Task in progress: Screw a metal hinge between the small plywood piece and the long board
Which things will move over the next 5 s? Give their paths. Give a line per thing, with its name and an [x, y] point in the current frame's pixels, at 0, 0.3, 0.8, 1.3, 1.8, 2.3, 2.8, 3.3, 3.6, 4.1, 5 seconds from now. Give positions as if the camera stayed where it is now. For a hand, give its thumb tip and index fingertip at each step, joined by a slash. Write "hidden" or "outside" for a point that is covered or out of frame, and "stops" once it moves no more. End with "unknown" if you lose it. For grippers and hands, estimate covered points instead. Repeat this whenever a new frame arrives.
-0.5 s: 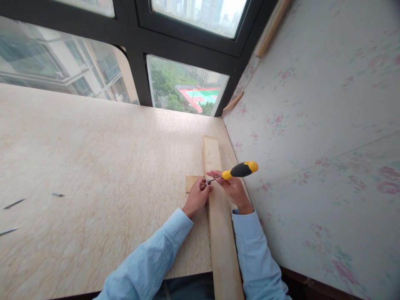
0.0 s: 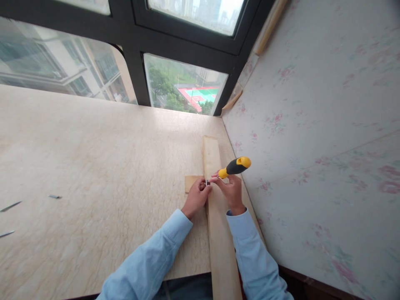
yellow and black screwdriver: [233, 168] [238, 172] [237, 175] [235, 172] [236, 175] [236, 172] [234, 171] [239, 170] [257, 171] [235, 162] [231, 169]
right hand: [211, 177]/[213, 176] [218, 178]/[212, 169] [211, 179]/[215, 178] [212, 179]/[212, 178] [213, 180]/[210, 171] [210, 178]/[213, 179] [215, 178]/[211, 177] [216, 176]/[218, 177] [228, 171]/[229, 172] [229, 172]/[228, 176] [226, 180]/[229, 183]

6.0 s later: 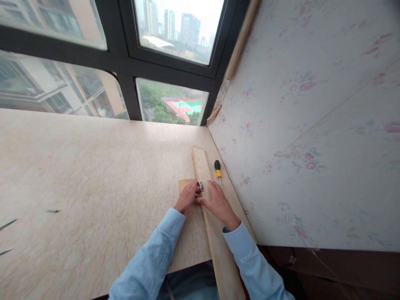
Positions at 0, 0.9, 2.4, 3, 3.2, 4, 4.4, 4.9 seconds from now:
long metal screw: [6, 252] [6, 252] [85, 208] [200, 187] [200, 188] hidden hidden hidden
left hand: [201, 183]/[202, 187] [181, 202]/[181, 197] [87, 212]/[89, 211] [197, 190]/[200, 190] [198, 189]/[201, 187] [200, 190]/[205, 189] [197, 190]/[194, 184] [207, 191]/[202, 186]
right hand: [199, 198]/[207, 181] [201, 199]/[202, 187] [200, 199]/[201, 188] [200, 200]/[201, 188] [200, 200]/[201, 188] [203, 198]/[202, 187] stops

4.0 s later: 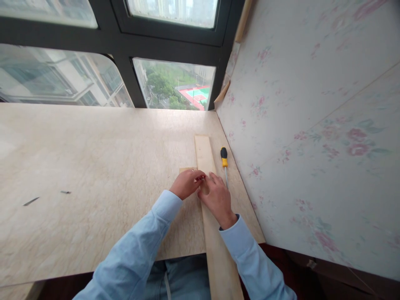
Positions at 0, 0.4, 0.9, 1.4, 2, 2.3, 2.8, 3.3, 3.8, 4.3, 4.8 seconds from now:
yellow and black screwdriver: [224, 160] [224, 160] [224, 160] [224, 160] [224, 160] [224, 160] [224, 160] [223, 160] [221, 152] [233, 156] [227, 157]
left hand: [200, 180]/[206, 179] [196, 180]/[192, 173] [207, 181]/[203, 176] [207, 181]/[205, 179] stops
right hand: [203, 188]/[203, 176] [202, 186]/[204, 173] [204, 187]/[204, 173] [210, 180]/[206, 168] [204, 170]/[202, 174] [204, 170]/[204, 173] [203, 171]/[203, 175] [219, 163]/[224, 159] [223, 158]/[220, 157] [226, 166]/[227, 155] [221, 166]/[221, 157]

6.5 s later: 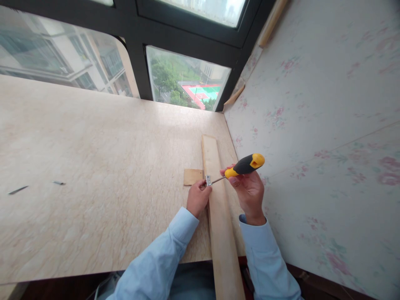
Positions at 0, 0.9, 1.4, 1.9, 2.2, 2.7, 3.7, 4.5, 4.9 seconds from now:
yellow and black screwdriver: [240, 167] [242, 176] [241, 173] [242, 174] [243, 174] [243, 175] [240, 173] [244, 175] [240, 174]
right hand: [231, 178]/[234, 169] [226, 184]/[231, 175] [228, 177]/[238, 166] [230, 178]/[240, 168] [235, 181]/[242, 162] [233, 181]/[243, 161] [232, 181]/[241, 161] [228, 178]/[242, 165] [232, 181]/[242, 165]

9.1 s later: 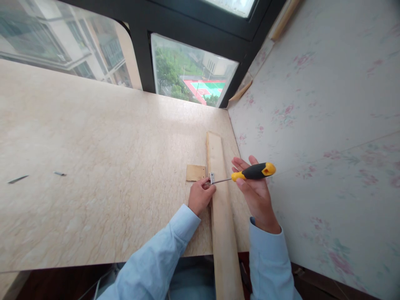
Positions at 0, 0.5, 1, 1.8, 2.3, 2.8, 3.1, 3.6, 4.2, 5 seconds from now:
right hand: [240, 178]/[249, 157] [236, 177]/[247, 160] [237, 178]/[251, 163] [251, 178]/[259, 158] [242, 178]/[261, 166] [242, 178]/[257, 167] [252, 178]/[260, 157] [251, 179]/[263, 160] [257, 182]/[261, 158] [243, 181]/[257, 169]

